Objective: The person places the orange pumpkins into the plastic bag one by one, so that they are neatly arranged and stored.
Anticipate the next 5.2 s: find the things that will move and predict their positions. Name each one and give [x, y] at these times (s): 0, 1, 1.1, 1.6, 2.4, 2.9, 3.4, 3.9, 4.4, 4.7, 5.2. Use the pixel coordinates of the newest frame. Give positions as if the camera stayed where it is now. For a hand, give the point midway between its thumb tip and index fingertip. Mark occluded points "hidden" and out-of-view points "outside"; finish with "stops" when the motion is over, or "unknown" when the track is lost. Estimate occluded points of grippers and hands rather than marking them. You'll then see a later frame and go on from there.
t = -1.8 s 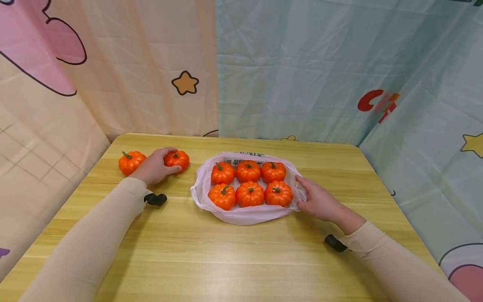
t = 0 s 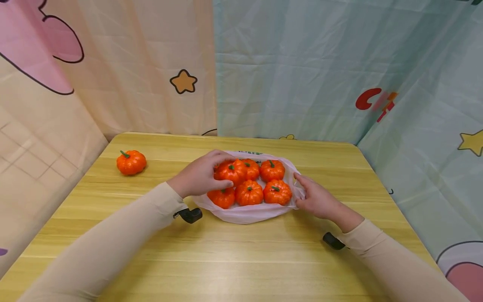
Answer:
left hand: [233, 172] [237, 174] [237, 174] [236, 173] [235, 173] [231, 169] [206, 158] [164, 153] [133, 157] stops

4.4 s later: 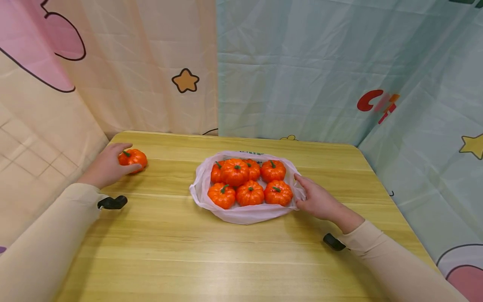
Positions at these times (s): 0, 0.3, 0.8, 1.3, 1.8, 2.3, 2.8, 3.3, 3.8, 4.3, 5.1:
small orange pumpkin: [133, 161] [133, 161] [133, 161] [133, 161] [133, 161] [132, 161] [132, 161] [131, 159] [151, 146] [184, 143] [238, 151]
left hand: [134, 156] [132, 158] [132, 159] [128, 157] [127, 161] [127, 161] [127, 161] [127, 158] [148, 146] [180, 142] [236, 151]

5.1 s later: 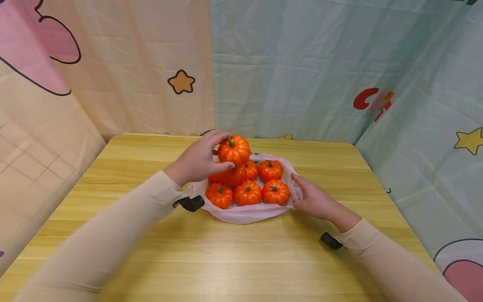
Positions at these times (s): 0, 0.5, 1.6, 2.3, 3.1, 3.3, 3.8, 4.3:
small orange pumpkin: [234, 151] [255, 164] [262, 173] stops
left hand: [233, 151] [255, 163] [263, 173] stops

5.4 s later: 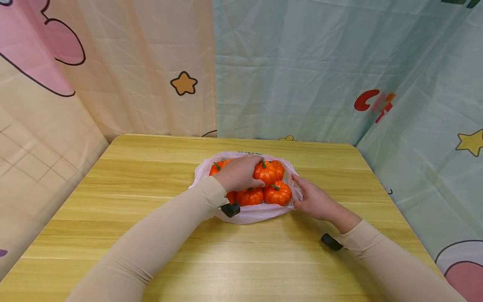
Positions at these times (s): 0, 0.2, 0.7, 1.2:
right hand: [292, 188] [292, 187] [293, 183] [296, 179]

